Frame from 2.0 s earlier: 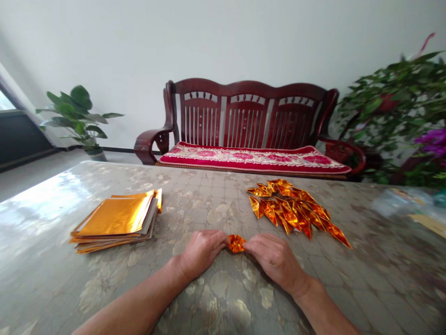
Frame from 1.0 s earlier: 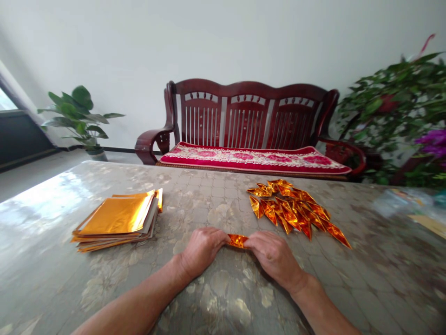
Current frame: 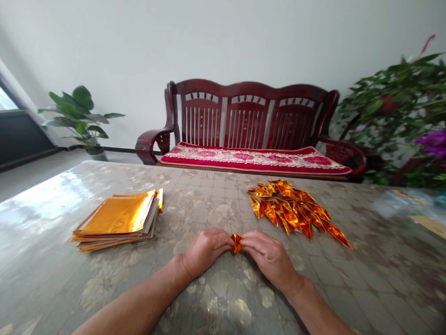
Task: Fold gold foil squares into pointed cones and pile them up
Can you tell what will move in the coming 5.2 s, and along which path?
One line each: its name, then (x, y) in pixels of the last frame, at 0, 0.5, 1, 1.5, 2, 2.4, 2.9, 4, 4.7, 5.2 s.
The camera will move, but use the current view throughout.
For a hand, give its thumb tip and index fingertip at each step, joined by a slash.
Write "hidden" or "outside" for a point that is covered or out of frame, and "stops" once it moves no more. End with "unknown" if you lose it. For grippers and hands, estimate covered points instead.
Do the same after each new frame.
folded gold foil cone: (236, 243) (237, 245) (239, 255) (238, 246) (235, 238) (236, 236) (241, 241) (240, 252) stops
left hand: (234, 246)/(239, 249) (237, 250)/(238, 253) (235, 265)/(235, 272) (235, 249)/(236, 253) (229, 240)/(232, 244) (226, 236)/(228, 238) (229, 242)/(233, 245) (235, 245)/(238, 247) (231, 244)/(235, 248) (231, 244)/(234, 249)
right hand: (244, 246)/(238, 244) (244, 248)/(237, 248) (246, 260)/(241, 269) (247, 250)/(241, 250) (247, 247)/(239, 240) (251, 243)/(243, 233) (251, 236)/(246, 231) (245, 243)/(239, 248) (247, 244)/(245, 249) (246, 245)/(244, 251)

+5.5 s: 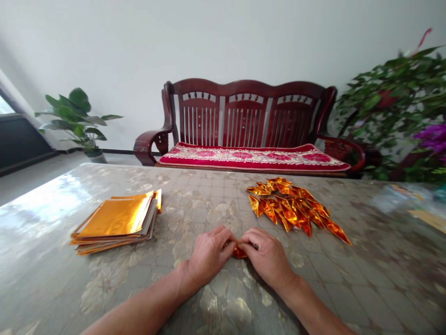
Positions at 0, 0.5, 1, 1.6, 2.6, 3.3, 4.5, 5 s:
folded gold foil cone: (238, 252) (234, 240) (237, 237) (237, 240) (236, 244) stops
left hand: (230, 242)/(232, 247) (223, 235)/(228, 238) (229, 237)/(237, 231) (230, 240)/(234, 240) (235, 247)/(237, 251) (234, 245)/(236, 251) (229, 253)/(232, 260) (232, 250)/(238, 254)
right hand: (244, 242)/(241, 249) (261, 249)/(247, 240) (252, 242)/(246, 244) (249, 244)/(242, 246) (244, 249)/(238, 251) (244, 249)/(238, 253) (245, 254)/(246, 264) (246, 252)/(244, 261)

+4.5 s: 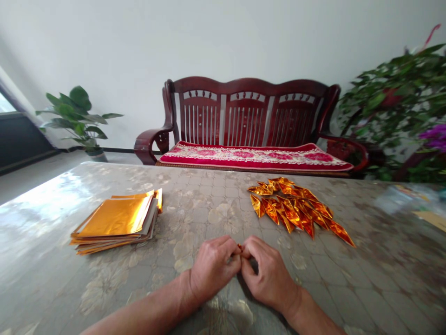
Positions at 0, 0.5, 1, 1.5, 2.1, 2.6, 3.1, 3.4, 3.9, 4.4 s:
folded gold foil cone: (240, 249) (239, 247) (242, 255) (239, 242) (238, 242) (237, 241) (238, 239) (238, 239) (240, 242) (243, 245)
left hand: (231, 254)/(234, 261) (233, 250)/(239, 255) (238, 259)/(243, 265) (231, 242)/(232, 247) (229, 242)/(230, 247) (228, 240)/(229, 245) (228, 240)/(228, 247) (229, 239)/(230, 246) (234, 244)/(236, 248) (237, 250)/(239, 253)
right hand: (247, 256)/(248, 265) (248, 254)/(246, 263) (250, 262)/(249, 269) (246, 248)/(244, 250) (249, 250)/(241, 248) (250, 247)/(240, 246) (253, 242)/(245, 244) (252, 247)/(244, 247) (246, 237)/(242, 234) (249, 238)/(244, 242)

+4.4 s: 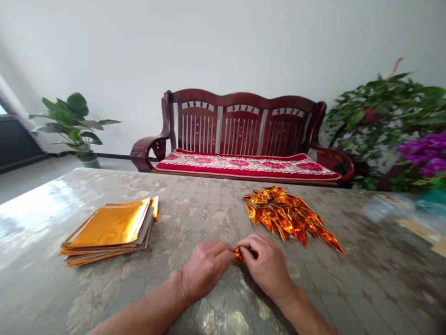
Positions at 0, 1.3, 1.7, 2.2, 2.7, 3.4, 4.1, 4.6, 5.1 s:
folded gold foil cone: (238, 254) (231, 248) (233, 242) (234, 245) (230, 246) (231, 247) stops
left hand: (233, 258)/(235, 262) (223, 242)/(225, 245) (221, 235)/(228, 235) (225, 245)/(227, 250) (223, 243)/(224, 249) (224, 245)/(227, 254) (220, 245)/(225, 251) (217, 247)/(225, 251) (217, 248)/(226, 252)
right hand: (245, 246)/(239, 251) (253, 252)/(238, 250) (249, 246)/(242, 247) (248, 249)/(240, 250) (243, 250)/(233, 251) (243, 251)/(234, 254) (240, 254)/(237, 256) (241, 253)/(238, 255) (243, 250)/(239, 255)

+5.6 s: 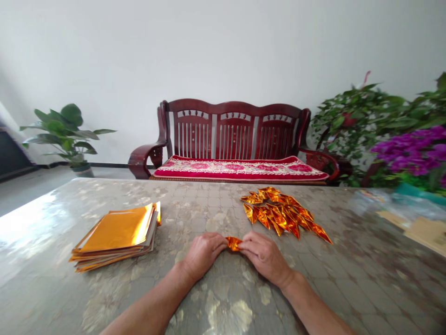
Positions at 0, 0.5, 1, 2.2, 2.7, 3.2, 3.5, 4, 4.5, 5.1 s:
left hand: (227, 244)/(230, 248) (226, 242)/(229, 248) (218, 239)/(226, 229) (218, 238)/(222, 242) (220, 237)/(221, 225) (219, 236)/(223, 237) (219, 236)/(222, 235) (221, 236)/(226, 234) (223, 240)/(226, 241) (222, 252)/(234, 252)
right hand: (242, 247)/(236, 248) (244, 247)/(234, 241) (249, 241)/(238, 233) (249, 242)/(239, 233) (250, 240)/(243, 228) (252, 248)/(243, 242) (247, 246)/(242, 242) (242, 243)/(241, 244) (246, 248)/(244, 250) (261, 256)/(248, 251)

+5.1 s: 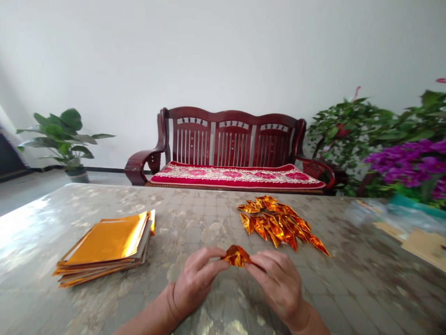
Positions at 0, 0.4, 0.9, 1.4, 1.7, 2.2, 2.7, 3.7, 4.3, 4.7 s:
folded gold foil cone: (236, 256) (238, 254) (244, 241) (267, 231) (296, 228) (305, 234) (305, 237) hidden hidden hidden
left hand: (217, 266)/(229, 266) (216, 256)/(230, 257) (215, 248)/(221, 239) (217, 254)/(225, 254) (219, 255)/(227, 257) (219, 258)/(226, 265) (220, 258)/(226, 269) (217, 257)/(228, 261) (192, 244)/(206, 242) (143, 244)/(136, 226)
right hand: (257, 271)/(243, 266) (258, 261)/(246, 259) (259, 252)/(250, 249) (271, 243)/(263, 238) (301, 236)/(293, 229) (314, 243)/(307, 236) (310, 246)/(302, 239) (269, 260)/(253, 253) (256, 258)/(247, 262) (253, 258)/(245, 261)

